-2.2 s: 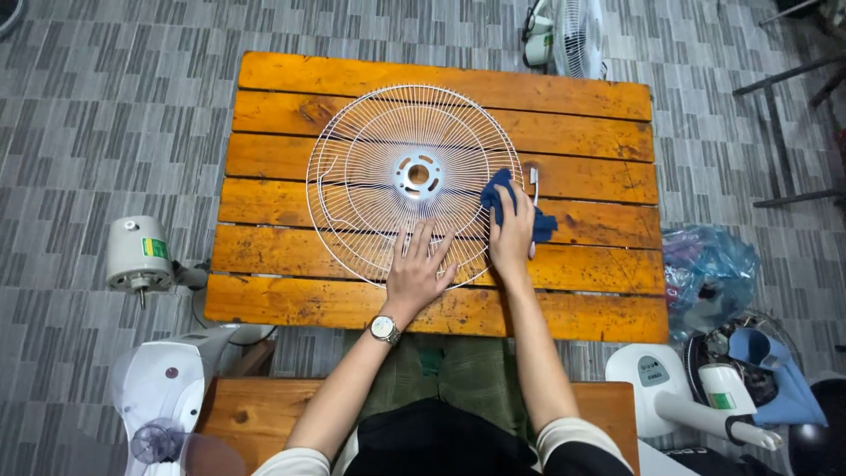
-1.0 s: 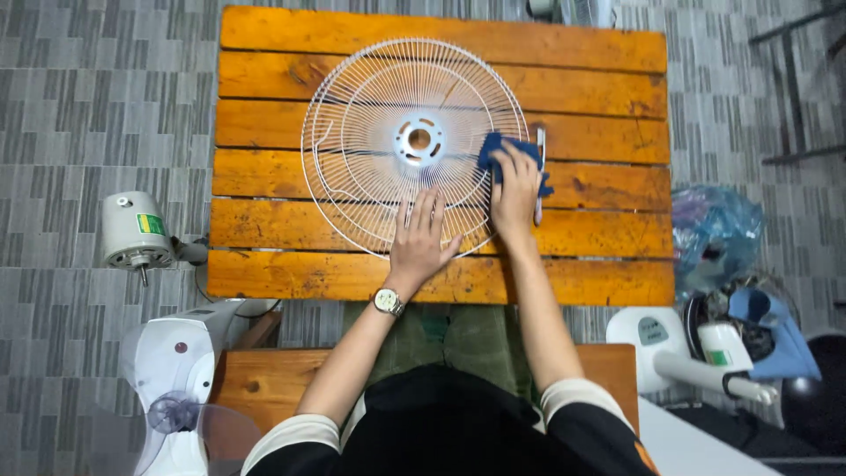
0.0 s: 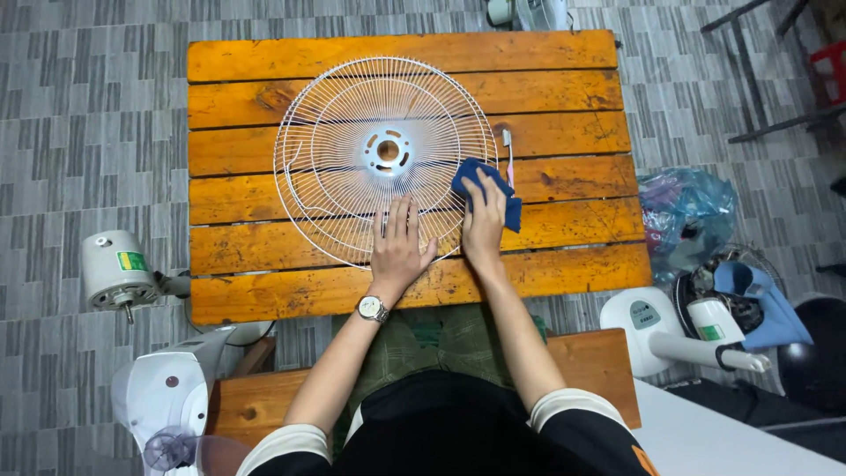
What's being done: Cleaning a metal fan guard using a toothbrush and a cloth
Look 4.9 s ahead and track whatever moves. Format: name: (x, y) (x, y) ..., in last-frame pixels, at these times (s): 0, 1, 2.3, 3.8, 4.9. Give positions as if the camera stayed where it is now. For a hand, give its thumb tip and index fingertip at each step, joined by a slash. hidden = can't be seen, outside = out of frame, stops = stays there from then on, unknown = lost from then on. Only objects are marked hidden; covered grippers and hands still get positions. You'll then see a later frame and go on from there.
white wire fan guard: (386, 159) (384, 159) (384, 158) (380, 174) (357, 187)
blue cloth: (484, 188) (464, 178) (476, 215) (484, 245) (492, 154)
left hand: (436, 239)/(417, 203) (438, 234)/(414, 200) (433, 238)/(417, 202) (297, 165)/(277, 149) (333, 230)/(317, 213)
right hand: (469, 201)/(461, 182) (460, 191)/(453, 167) (483, 218)/(475, 207) (501, 244)/(500, 224) (501, 141)/(499, 123)

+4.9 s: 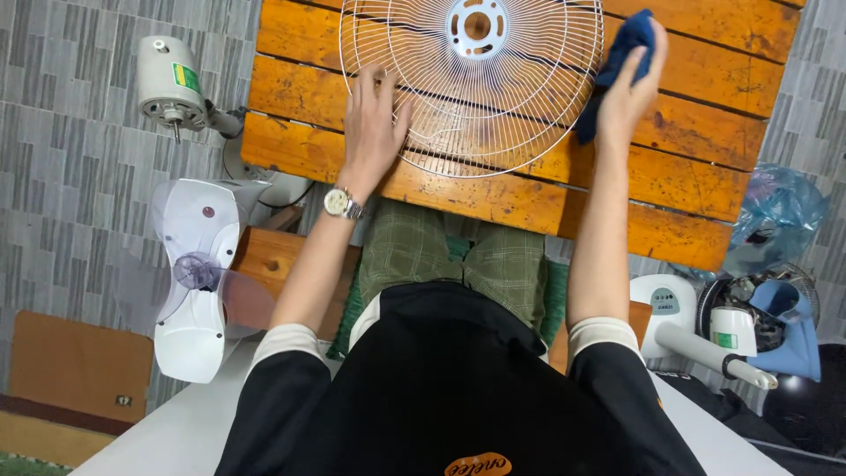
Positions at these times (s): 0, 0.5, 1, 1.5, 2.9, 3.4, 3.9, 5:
white wire fan guard: (472, 42) (478, 23) (482, 23) (481, 26) (467, 58) stops
blue cloth: (621, 63) (577, 83) (570, 123) (586, 81) (481, 139) (485, 136) (482, 135) (510, 142)
left hand: (409, 101)/(398, 75) (438, 84)/(442, 62) stops
right hand: (641, 49)/(647, 24) (557, 96)/(554, 67) (577, 114)/(566, 100) (583, 91)/(584, 55) (486, 164)/(472, 120) (489, 149)/(478, 116) (488, 162)/(471, 119) (512, 161)/(502, 115)

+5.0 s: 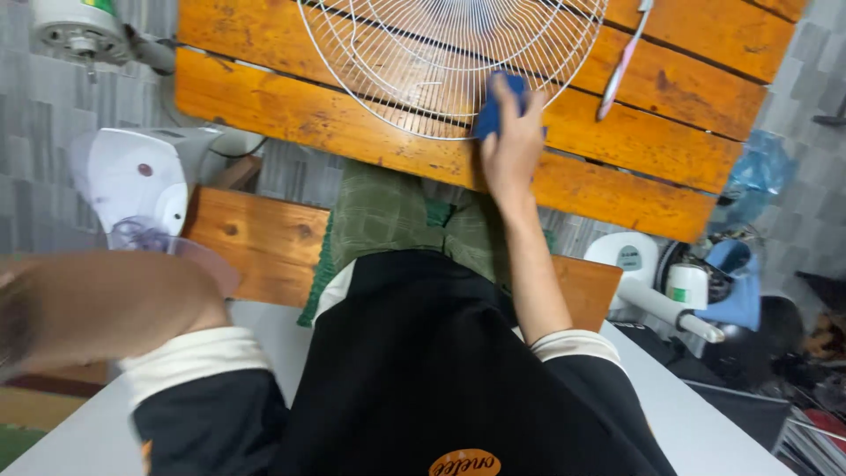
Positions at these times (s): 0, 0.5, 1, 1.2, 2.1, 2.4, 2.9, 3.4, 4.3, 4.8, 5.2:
white wire fan guard: (456, 24) (455, 12) outside outside outside outside outside outside outside outside (503, 18)
blue cloth: (502, 106) (461, 136) (412, 129) (422, 124) (466, 141) (577, 74) (585, 35) (590, 68) (603, 100) (698, 188) (683, 161)
right hand: (502, 127)/(496, 74) (456, 146)/(447, 117) (415, 138)/(397, 110) (403, 137)/(404, 111) (461, 133)/(461, 106) (611, 44)/(614, 16) (589, 34)/(599, 13) (619, 27)/(612, 16) (622, 84)/(626, 64) (731, 186)/(741, 176) (682, 178)/(731, 164)

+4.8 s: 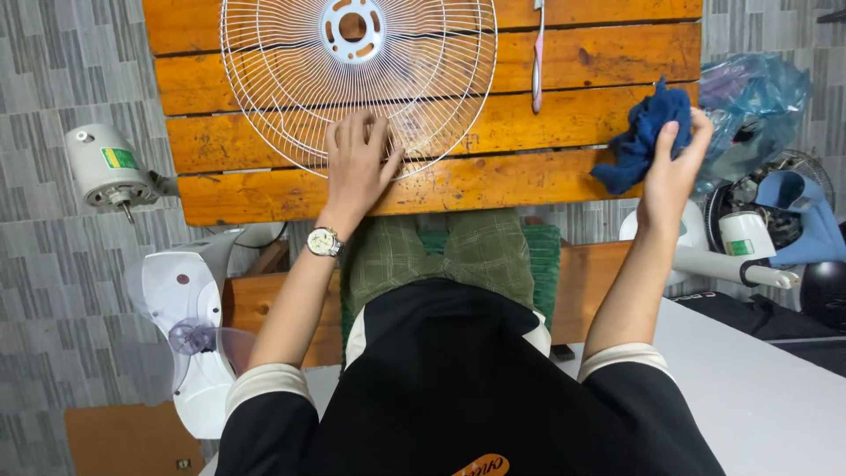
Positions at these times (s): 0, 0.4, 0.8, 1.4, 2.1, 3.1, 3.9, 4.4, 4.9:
white wire fan guard: (357, 45) (362, 59) (366, 64) (379, 122) (271, 108) (414, 119) (410, 115) (404, 119) (400, 115)
blue cloth: (648, 135) (625, 115) (620, 124) (620, 124) (620, 124) (620, 124) (627, 114) (651, 115) (312, 64)
left hand: (401, 147)/(383, 121) (381, 168)/(386, 151) (402, 180)/(393, 153) (405, 246)/(404, 239) (10, 165)/(10, 172) (256, 149)/(276, 143) (273, 193)/(276, 178) (281, 175)/(260, 155) (260, 173)/(263, 145)
right hand: (675, 122)/(684, 109) (629, 131)/(668, 102) (569, 177)/(563, 166) (458, 238)/(446, 232) (571, 198)/(565, 182) (535, 172)/(536, 162) (612, 97)/(647, 86) (677, 77)/(658, 66) (314, 33)/(316, 18)

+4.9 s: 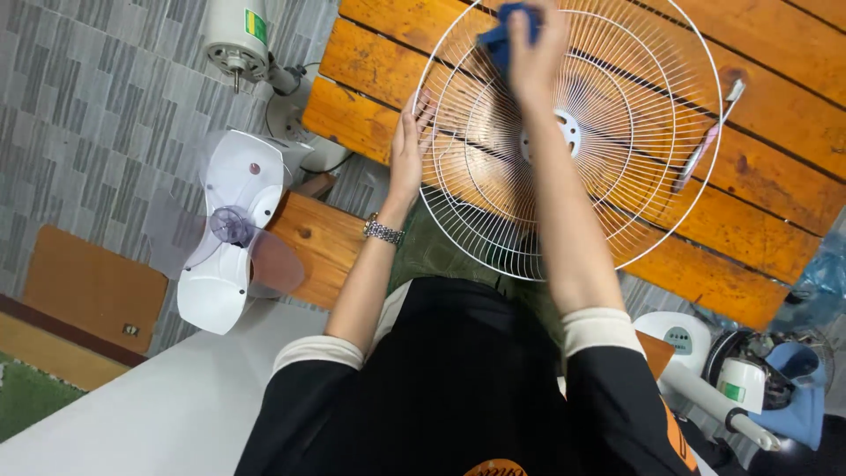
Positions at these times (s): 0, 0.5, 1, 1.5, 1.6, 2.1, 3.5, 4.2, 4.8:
white wire fan guard: (563, 130) (560, 114) (556, 112) (560, 116) (563, 112) (562, 120) (572, 113) (570, 139) (573, 137)
blue cloth: (508, 40) (434, 114) (490, 61) (438, 94) (443, 106) (440, 158) (448, 53) (478, 231) (456, 89)
left hand: (408, 114)/(416, 88) (409, 106)/(416, 79) (417, 113)/(412, 83) (415, 104)/(416, 79) (414, 98)/(417, 75) (423, 83)/(423, 57) (425, 96)/(435, 81) (445, 65)/(452, 46) (432, 110)/(434, 84)
right hand: (522, 12)/outside (422, 116)/(424, 108) (507, 12)/(517, 8) (426, 88)/(434, 67) (425, 104)/(430, 84) (430, 167)/(435, 135) (456, 63)/(473, 29) (489, 247)/(480, 216) (457, 102)/(462, 65)

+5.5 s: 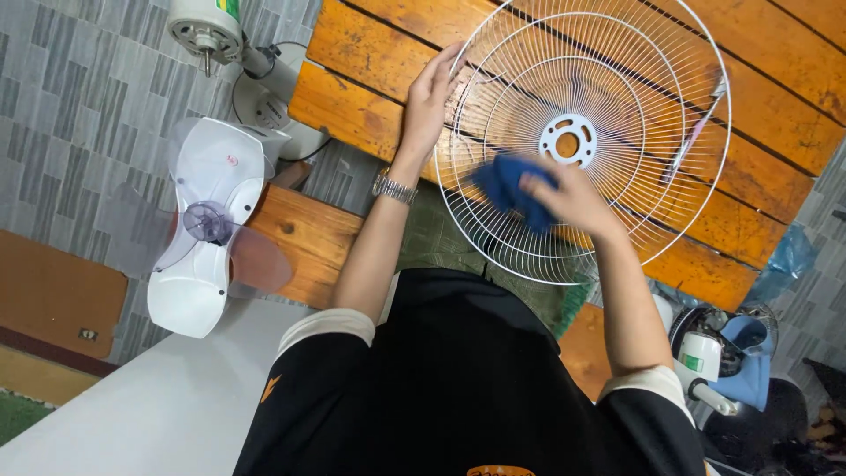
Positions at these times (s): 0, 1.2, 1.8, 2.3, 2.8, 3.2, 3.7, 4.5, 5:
white wire fan guard: (578, 138) (584, 137) (580, 127) stops
blue cloth: (516, 188) (569, 123) (461, 163) (538, 182) (478, 129) (482, 130) (471, 65) (452, 114) (493, 199)
left hand: (446, 66)/(457, 44) (421, 98)/(437, 76) (436, 128)/(429, 97) (431, 111)/(436, 85) (441, 129)/(436, 106) (446, 137)/(433, 110) (442, 136)/(436, 112) (425, 119)/(441, 95) (420, 98)/(437, 69)
right hand: (524, 177)/(512, 155) (583, 120)/(586, 97) (455, 191)/(450, 155) (543, 201)/(542, 155) (489, 159)/(522, 104) (503, 137)/(515, 112) (455, 79)/(477, 36) (443, 128)/(442, 101) (482, 214)/(473, 192)

